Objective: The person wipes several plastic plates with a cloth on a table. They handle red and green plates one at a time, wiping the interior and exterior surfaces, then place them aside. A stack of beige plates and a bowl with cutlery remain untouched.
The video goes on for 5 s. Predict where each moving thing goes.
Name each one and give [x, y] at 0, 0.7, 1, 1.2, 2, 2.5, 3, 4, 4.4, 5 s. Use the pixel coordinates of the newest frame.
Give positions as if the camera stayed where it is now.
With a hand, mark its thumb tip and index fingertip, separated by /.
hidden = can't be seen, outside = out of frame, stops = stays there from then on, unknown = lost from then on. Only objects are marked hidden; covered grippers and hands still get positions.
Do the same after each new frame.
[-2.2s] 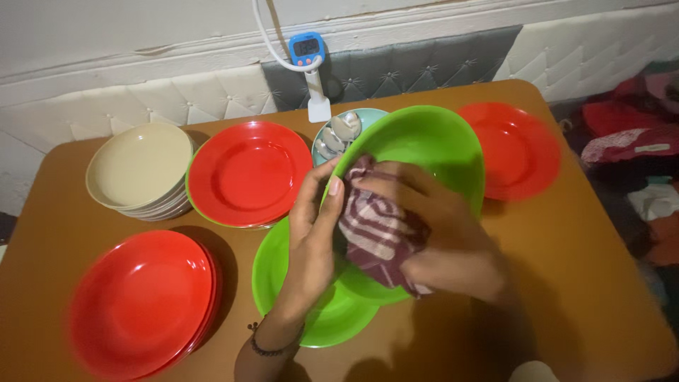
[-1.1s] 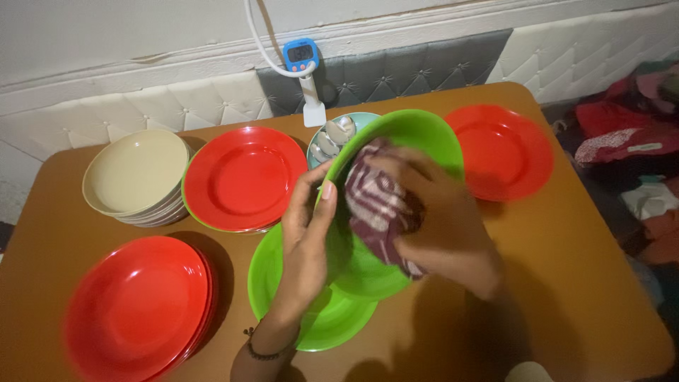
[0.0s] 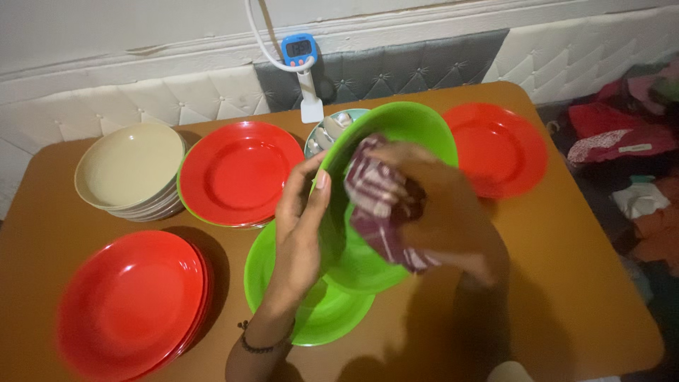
green plastic deep plate: [384, 195] [386, 202] [375, 195] [373, 194] [387, 203] [387, 202] [383, 196] [383, 206] [369, 196] [374, 186]
maroon and white checked cloth: [382, 202] [390, 198] [357, 222] [384, 202] [378, 213] [385, 205] [398, 197] [353, 227] [384, 224] [336, 225]
left hand: [322, 177]/[337, 157] [315, 176]/[332, 155] [300, 171]/[318, 152] [299, 168]/[316, 147] [318, 175]/[335, 156] [319, 173]/[335, 154] [306, 169]/[324, 149] [309, 168]/[330, 153] [288, 164]/[307, 146] [291, 157]/[314, 144]
right hand: [385, 219]/[369, 156] [381, 223]/[375, 160] [367, 263]/[341, 190] [371, 226]/[367, 164] [375, 241]/[361, 176] [375, 226]/[366, 169] [387, 223]/[379, 161] [359, 264]/[336, 202] [373, 246]/[358, 210] [325, 272]/[314, 197]

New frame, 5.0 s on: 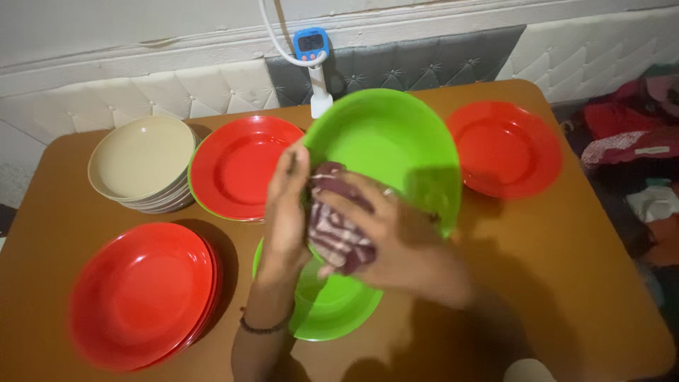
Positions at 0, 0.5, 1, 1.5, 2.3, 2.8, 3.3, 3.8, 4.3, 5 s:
green plastic deep plate: [380, 183] [362, 169] [393, 196] [350, 210] [343, 181] [336, 171] [345, 185] [356, 193] [331, 188] [310, 186]
maroon and white checked cloth: [342, 220] [408, 196] [507, 120] [394, 170] [372, 190] [365, 185] [383, 185] [391, 175] [368, 201] [342, 217]
left hand: [299, 152]/[321, 140] [323, 162]/[324, 131] [326, 191]/[332, 171] [325, 171]/[331, 207] [325, 183]/[347, 201] [336, 186]/[344, 175] [343, 202]/[353, 204] [343, 205]/[357, 208] [311, 194]/[329, 207] [289, 197]/[302, 189]
right hand: [330, 266]/[321, 192] [390, 245]/[377, 175] [470, 156]/[489, 105] [378, 200]/[379, 142] [342, 224]/[368, 136] [351, 240]/[372, 142] [367, 205]/[385, 142] [378, 183]/[387, 131] [350, 235]/[369, 153] [337, 259]/[344, 177]

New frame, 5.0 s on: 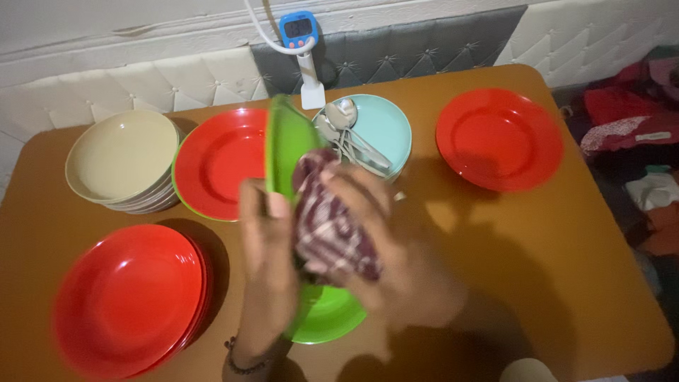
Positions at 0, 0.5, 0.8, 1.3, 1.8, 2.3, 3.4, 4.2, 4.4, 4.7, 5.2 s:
green plastic deep plate: [297, 186] [330, 190] [323, 184] [345, 184] [344, 177] [341, 177] [302, 174] [297, 177] [305, 176] [306, 180] [330, 175]
maroon and white checked cloth: [333, 220] [367, 187] [365, 184] [390, 174] [390, 165] [384, 184] [377, 180] [379, 201] [370, 200] [383, 187] [390, 174]
left hand: [274, 200]/[290, 189] [320, 191]/[328, 196] [310, 178]/[321, 191] [338, 181]/[345, 193] [347, 180]/[350, 185] [338, 174]/[347, 182] [257, 169]/[278, 175] [254, 166]/[272, 171] [275, 165]/[287, 177] [263, 166]/[277, 172] [324, 173]/[327, 188]
right hand: [329, 263]/[333, 176] [347, 206]/[367, 131] [345, 211]/[365, 129] [369, 183]/[381, 120] [374, 171]/[389, 112] [370, 208]/[387, 129] [357, 188]/[368, 125] [363, 212]/[362, 152] [355, 217]/[358, 146] [364, 197]/[372, 131] [372, 188]/[386, 121]

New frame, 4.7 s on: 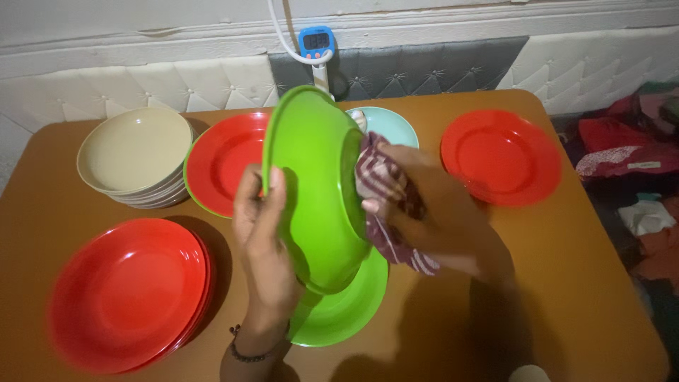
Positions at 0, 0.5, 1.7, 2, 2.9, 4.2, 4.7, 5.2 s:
green plastic deep plate: [317, 189] [341, 185] [335, 187] [300, 172] [371, 208] [317, 180] [370, 172] [384, 170]
maroon and white checked cloth: [389, 199] [397, 187] [360, 227] [367, 227] [417, 204] [341, 222] [493, 137] [555, 110]
left hand: [277, 173]/[289, 180] [335, 183]/[336, 197] [312, 171]/[321, 182] [225, 161]/[256, 137] [348, 196]/[352, 222] [249, 165]/[288, 148] [308, 163]/[275, 139] [307, 147]/[316, 131]
right hand: [371, 208]/[380, 145] [379, 199]/[396, 137] [355, 261]/[359, 191] [357, 260]/[353, 207] [398, 202]/[407, 147] [333, 276]/[309, 204] [453, 163]/[475, 106] [519, 113]/[564, 69]

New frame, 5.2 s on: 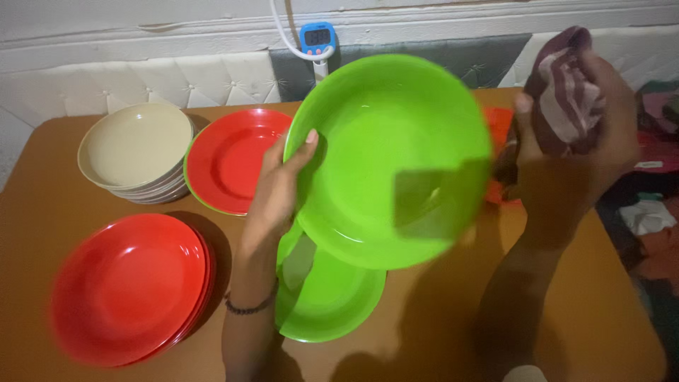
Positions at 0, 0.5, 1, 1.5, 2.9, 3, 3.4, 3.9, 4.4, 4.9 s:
green plastic deep plate: [388, 161] [395, 184] [397, 182] [396, 199] [396, 181] [403, 197] [397, 190] [398, 195] [395, 190] [392, 190]
maroon and white checked cloth: [560, 101] [368, 208] [352, 205] [372, 169] [371, 216] [367, 214] [373, 206] [362, 211] [373, 202] [373, 206]
left hand: [313, 136]/[322, 122] [333, 142]/[356, 141] [317, 139]/[350, 141] [333, 148]/[352, 147] [327, 140]/[345, 143] [339, 148]/[358, 148] [333, 145]/[349, 146] [334, 148]/[356, 149] [343, 151]/[359, 141] [339, 156]/[354, 146]
right hand: [524, 105]/[570, 60] [368, 228]/[346, 162] [349, 281]/[336, 181] [377, 205]/[372, 136] [379, 247]/[353, 205] [368, 244]/[348, 197] [391, 240]/[357, 190] [370, 233]/[340, 185] [384, 232]/[355, 179] [370, 234]/[352, 177]

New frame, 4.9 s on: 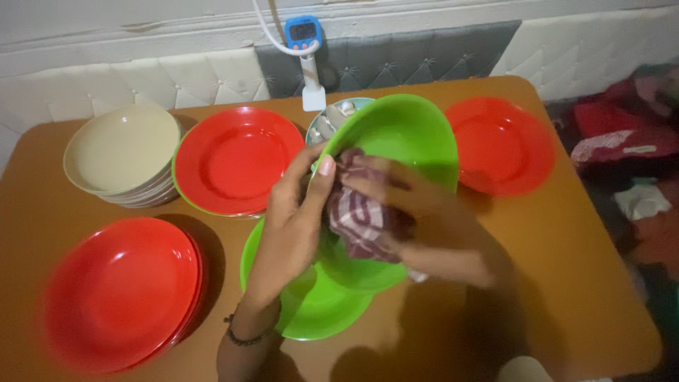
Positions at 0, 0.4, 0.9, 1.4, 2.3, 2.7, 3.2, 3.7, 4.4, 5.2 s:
maroon and white checked cloth: [366, 209] [364, 219] [371, 218] [364, 224] [386, 198] [365, 221] [371, 220] [402, 185] [381, 172] [387, 213]
left hand: [328, 161]/[345, 148] [332, 163]/[348, 152] [338, 165]/[349, 152] [337, 163]/[350, 152] [340, 168]/[351, 152] [338, 161]/[349, 151] [303, 146]/[325, 144] [302, 146]/[325, 151] [315, 145]/[341, 149] [282, 140]/[310, 138]
right hand: [364, 238]/[343, 181] [375, 249]/[341, 191] [375, 251]/[346, 192] [368, 255]/[340, 199] [385, 235]/[374, 173] [368, 252]/[342, 193] [372, 259]/[348, 207] [394, 205]/[411, 127] [398, 194]/[403, 167] [389, 280]/[366, 182]

